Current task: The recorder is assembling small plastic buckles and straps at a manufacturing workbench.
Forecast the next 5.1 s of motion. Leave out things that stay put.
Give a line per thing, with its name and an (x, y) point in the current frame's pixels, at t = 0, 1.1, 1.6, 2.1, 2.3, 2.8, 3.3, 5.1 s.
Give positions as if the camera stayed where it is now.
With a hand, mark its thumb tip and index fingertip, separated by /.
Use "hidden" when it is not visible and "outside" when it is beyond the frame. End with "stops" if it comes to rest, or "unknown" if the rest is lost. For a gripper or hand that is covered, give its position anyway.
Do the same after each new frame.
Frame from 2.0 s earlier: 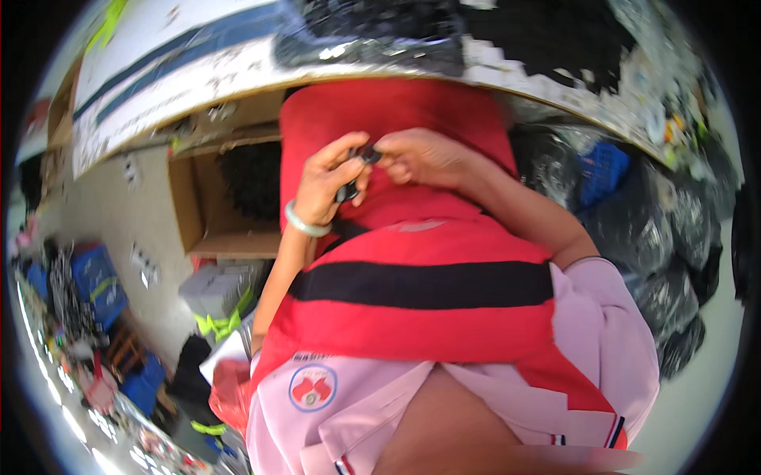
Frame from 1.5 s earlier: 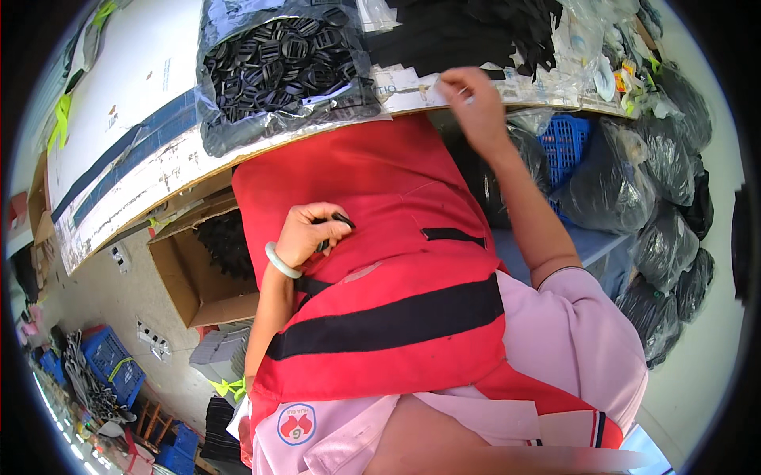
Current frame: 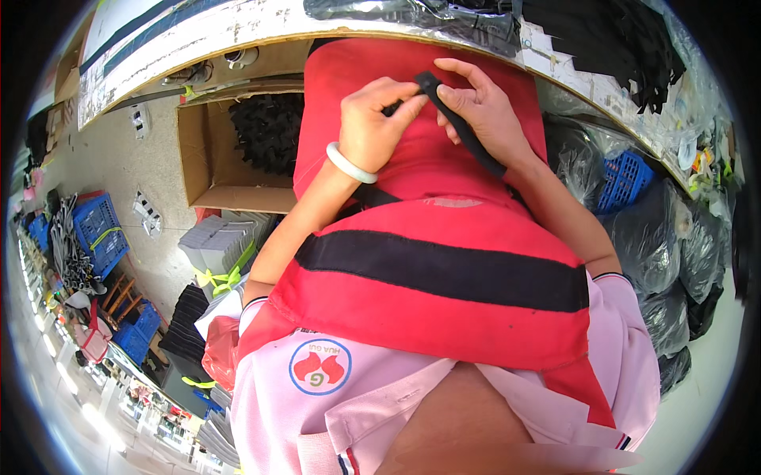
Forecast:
black plastic buckle: (426, 83) (421, 87) (427, 126) (325, 141) hidden hidden hidden hidden
short black webbing strap: (461, 126) (421, 106) (419, 116) (320, 119) hidden hidden hidden hidden
black plastic buckle: hidden hidden hidden hidden hidden (400, 108) (417, 101) (423, 94)
left hand: (419, 103)/(417, 92) (412, 97)/(416, 86) (410, 129)/(420, 123) (305, 154)/(304, 134) (282, 152)/(257, 116) (362, 108)/(378, 97) (412, 108)/(419, 96) (414, 98)/(423, 91)
right hand: (444, 89)/(436, 85) (437, 87)/(435, 98) (434, 102)/(433, 101) (388, 122)/(382, 106) (382, 131)/(376, 127) (411, 103)/(410, 113) (474, 85)/(468, 97) (440, 90)/(434, 86)

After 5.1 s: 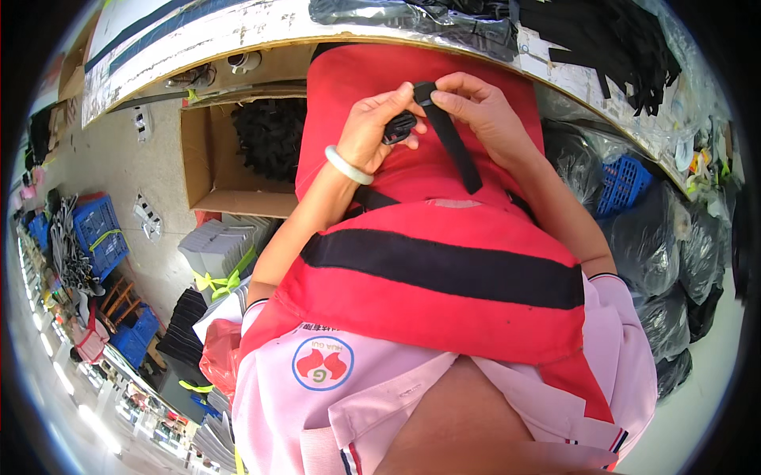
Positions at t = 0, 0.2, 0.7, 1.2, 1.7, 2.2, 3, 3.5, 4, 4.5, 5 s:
black plastic buckle: (424, 97) (430, 93) (426, 90) (422, 100) (427, 129) (354, 159) hidden hidden hidden hidden hidden
short black webbing strap: (449, 137) (442, 90) (445, 102) (424, 110) (426, 115) (360, 136) hidden hidden hidden hidden hidden
black plastic buckle: hidden hidden hidden hidden hidden hidden (404, 107) (418, 123) (423, 124) (413, 104) (428, 81)
short black webbing strap: hidden hidden hidden hidden hidden hidden hidden (609, 83) (627, 87) (628, 57) (458, 120)
left hand: (415, 101)/(424, 95) (419, 91)/(430, 92) (424, 97)/(429, 94) (418, 108)/(423, 95) (414, 132)/(422, 122) (340, 155)/(345, 144) (390, 117)/(397, 109) (417, 121)/(420, 136) (415, 114)/(423, 126) (412, 105)/(415, 120) (424, 97)/(426, 85)
right hand: (441, 94)/(435, 90) (453, 92)/(452, 81) (459, 99)/(456, 93) (449, 89)/(445, 90) (443, 100)/(440, 102) (404, 122)/(401, 109) (417, 115)/(414, 123) (570, 77)/(569, 76) (615, 75)/(623, 77) (628, 59)/(622, 52) (453, 89)/(444, 100)

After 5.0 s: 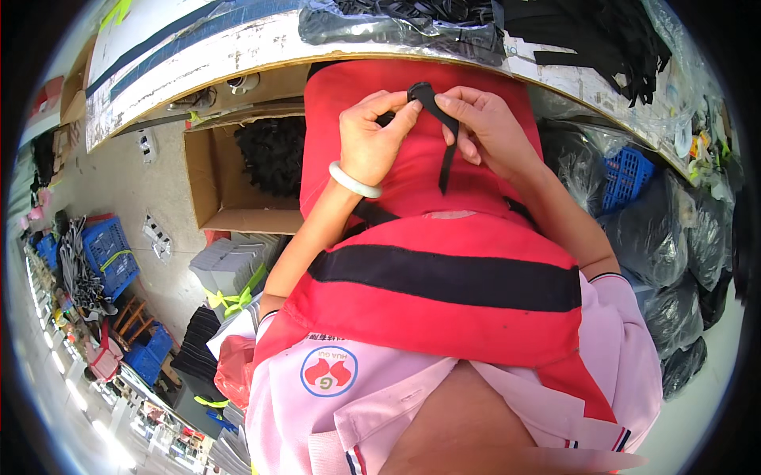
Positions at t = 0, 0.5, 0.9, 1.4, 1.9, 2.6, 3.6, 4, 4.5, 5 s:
black plastic buckle: (419, 94) (415, 101) (410, 94) (417, 116) (417, 135) hidden hidden hidden hidden hidden
short black webbing strap: (449, 131) (414, 98) (423, 112) (414, 126) (417, 115) hidden hidden hidden hidden hidden
black plastic buckle: hidden hidden hidden hidden hidden (316, 134) (394, 103) (397, 117) (396, 106) (404, 121)
short black webbing strap: (566, 59) (566, 59) (566, 59) (566, 59) (566, 59) (557, 74) (438, 134) (419, 141) (409, 122) (401, 133)
black plastic buckle: hidden hidden hidden hidden hidden (327, 163) (372, 138) (377, 147) hidden hidden
left hand: (417, 110)/(417, 97) (403, 99)/(415, 100) (402, 93)/(409, 89) (409, 120)/(415, 109) (400, 141)/(409, 134) (322, 135)/(320, 118) (394, 118)/(394, 105) (387, 114)/(399, 115) (389, 109)/(394, 103) (395, 130)/(397, 118)
right hand: (443, 99)/(436, 111) (428, 100)/(421, 97) (434, 111)/(443, 122) (429, 104)/(428, 116) (424, 102)/(428, 96) (545, 89)/(548, 75) (415, 102)/(409, 116) (411, 108)/(406, 103) (424, 121)/(431, 131) (420, 107)/(419, 118)

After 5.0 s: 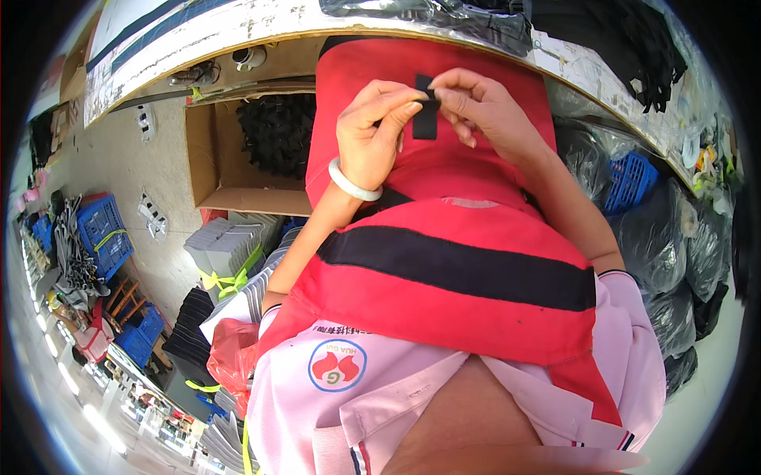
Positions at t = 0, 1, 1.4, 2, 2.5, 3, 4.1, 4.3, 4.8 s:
black plastic buckle: hidden hidden outside (430, 78) (412, 111) (432, 95) (427, 68) (426, 67) (421, 80)
black plastic buckle: hidden (244, 183) (341, 121) hidden hidden hidden (392, 88) (391, 92) (386, 105)
left hand: (416, 109)/(419, 97) (239, 162)/(240, 151) (343, 122)/(348, 102) (402, 55)/(437, 65) (416, 109)/(422, 92) (429, 100)/(433, 106) (426, 83)/(427, 78) (423, 82)/(421, 72) (422, 98)/(418, 93)
right hand: (444, 88)/(441, 99) (556, 28)/(553, 23) outside (450, 70)/(446, 50) (543, 48)/(546, 30) (598, 7)/(595, 5) (454, 81)/(454, 98) (455, 79)/(453, 92) (450, 81)/(447, 92)

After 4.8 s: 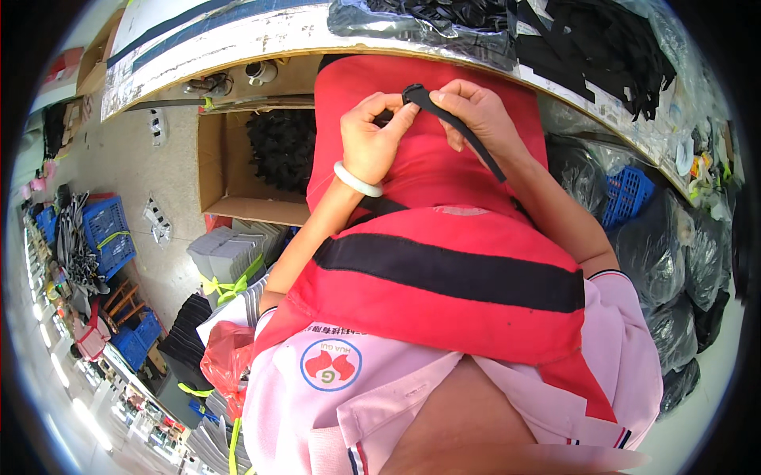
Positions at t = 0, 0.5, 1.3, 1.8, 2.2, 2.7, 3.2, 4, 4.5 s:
black plastic buckle: (414, 95) (409, 97) (405, 96) (405, 123) (393, 143) hidden hidden hidden hidden
short black webbing strap: (461, 128) (445, 133) (416, 117) (403, 122) (393, 130) hidden hidden hidden hidden
black plastic buckle: (383, 118) (382, 122) hidden hidden hidden (292, 145) (394, 116) (391, 100) (397, 97)
short black webbing strap: hidden hidden hidden hidden hidden (530, 15) (506, 47) (443, 133) (432, 130)
left hand: (415, 112)/(412, 107) (410, 115)/(406, 107) (395, 100)/(398, 93) (394, 127)/(398, 116) (375, 150)/(383, 143) (298, 146)/(295, 126) (382, 104)/(402, 94) (385, 110)/(399, 108) (391, 117)/(394, 104)
right hand: (439, 95)/(437, 105) (426, 100)/(421, 93) (420, 117)/(432, 131) (417, 107)/(416, 115) (401, 120)/(404, 118) (536, 18)/(545, 10) (409, 131)/(401, 126) (414, 98)/(415, 103) (408, 93)/(400, 98)

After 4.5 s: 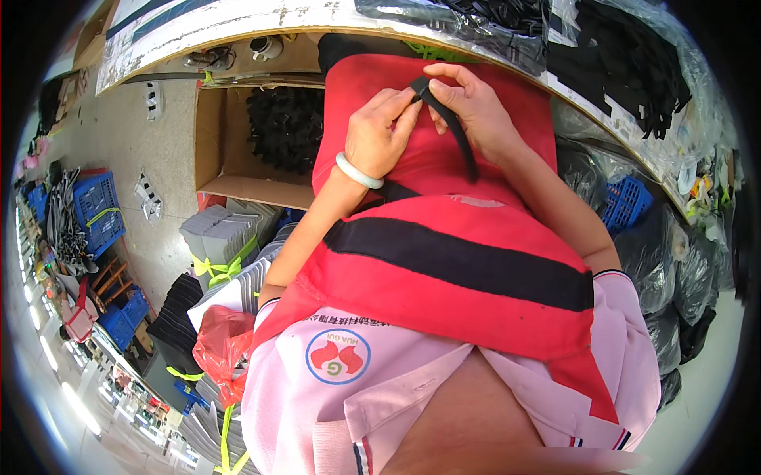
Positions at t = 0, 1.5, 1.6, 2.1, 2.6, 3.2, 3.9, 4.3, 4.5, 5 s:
black plastic buckle: (421, 87) (428, 124) (427, 126) (312, 166) hidden hidden hidden hidden hidden hidden
short black webbing strap: (454, 125) (425, 108) (424, 109) (319, 155) hidden hidden hidden hidden hidden hidden
handful of black plastic buckles: hidden hidden hidden hidden hidden outside outside (451, 6) outside outside
left hand: (413, 107)/(417, 94) (417, 130)/(424, 119) (414, 133)/(422, 123) (297, 163)/(290, 141) (460, 1)/outside outside outside outside outside outside
right hand: (436, 85)/(424, 89) (441, 90)/(436, 91) (439, 90)/(435, 91) (406, 120)/(401, 110) (415, 146)/(410, 140) (426, 141)/(422, 136) (469, 62)/(460, 50) (492, 17)/outside (491, 1)/outside outside

